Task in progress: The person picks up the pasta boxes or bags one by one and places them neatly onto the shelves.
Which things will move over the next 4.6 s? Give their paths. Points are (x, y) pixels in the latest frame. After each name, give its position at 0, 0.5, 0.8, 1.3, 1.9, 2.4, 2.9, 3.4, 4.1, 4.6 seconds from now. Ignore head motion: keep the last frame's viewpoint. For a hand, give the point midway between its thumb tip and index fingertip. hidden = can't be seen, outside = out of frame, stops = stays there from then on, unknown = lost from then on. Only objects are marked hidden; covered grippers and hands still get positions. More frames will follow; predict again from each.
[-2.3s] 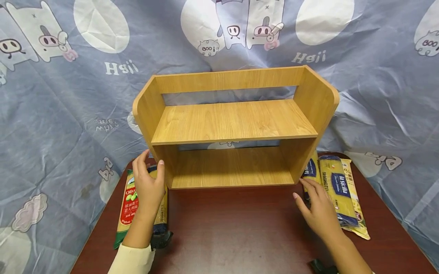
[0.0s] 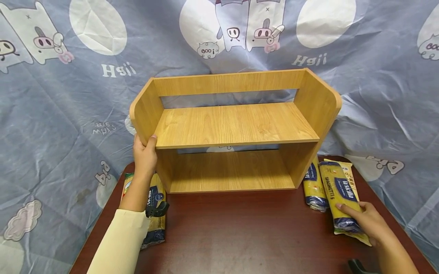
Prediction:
yellow and blue La Sicilia spaghetti pack: (340, 194) (341, 196) (342, 197) (346, 194) (354, 185) (362, 172) (368, 158) (372, 147) (349, 143) (324, 152)
right hand: (344, 206) (352, 205) (353, 207) (363, 204) (372, 199) (381, 192) (391, 181) (393, 171) (372, 167) (349, 171)

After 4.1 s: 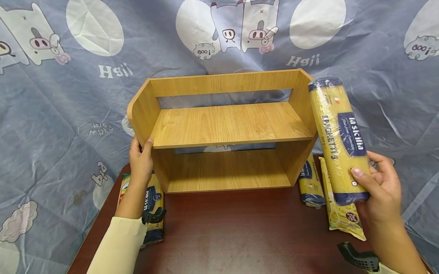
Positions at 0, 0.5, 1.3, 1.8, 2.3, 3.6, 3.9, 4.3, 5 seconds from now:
yellow and blue La Sicilia spaghetti pack: (340, 140) (317, 149) (304, 148) (301, 139) (299, 135) (298, 130) (296, 127) (295, 123) (294, 121)
right hand: (363, 163) (342, 167) (327, 159) (326, 149) (324, 142) (324, 147) (321, 142) (317, 138) (317, 138)

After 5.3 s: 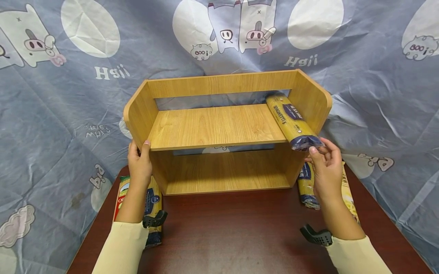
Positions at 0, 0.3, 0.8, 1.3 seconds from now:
right hand: (322, 143) (333, 147) (343, 158) (340, 172)

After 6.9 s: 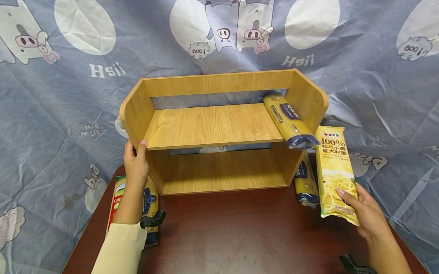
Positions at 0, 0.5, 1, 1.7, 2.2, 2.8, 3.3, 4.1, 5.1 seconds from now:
light yellow pasta bag marked 100%: (337, 174) (342, 167) (346, 160) (351, 149) (350, 141) (325, 143) (303, 149) (278, 157) (275, 156)

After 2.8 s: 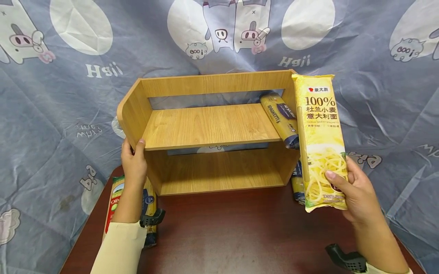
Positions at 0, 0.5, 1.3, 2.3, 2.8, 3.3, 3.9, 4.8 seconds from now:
light yellow pasta bag marked 100%: (322, 142) (300, 149) (276, 156) (272, 155) (269, 146) (268, 142) (268, 142) (264, 134)
right hand: (333, 165) (314, 167) (290, 170) (288, 164) (289, 154) (288, 150) (289, 168) (280, 156)

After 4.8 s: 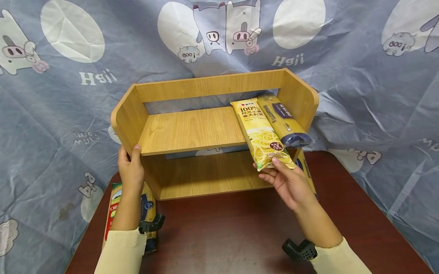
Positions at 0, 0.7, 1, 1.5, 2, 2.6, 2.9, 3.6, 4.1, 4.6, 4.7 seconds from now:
right hand: (276, 156) (273, 147) (273, 149) (281, 156) (295, 160) (310, 165) (315, 170) (316, 181) (315, 186) (313, 190) (312, 191)

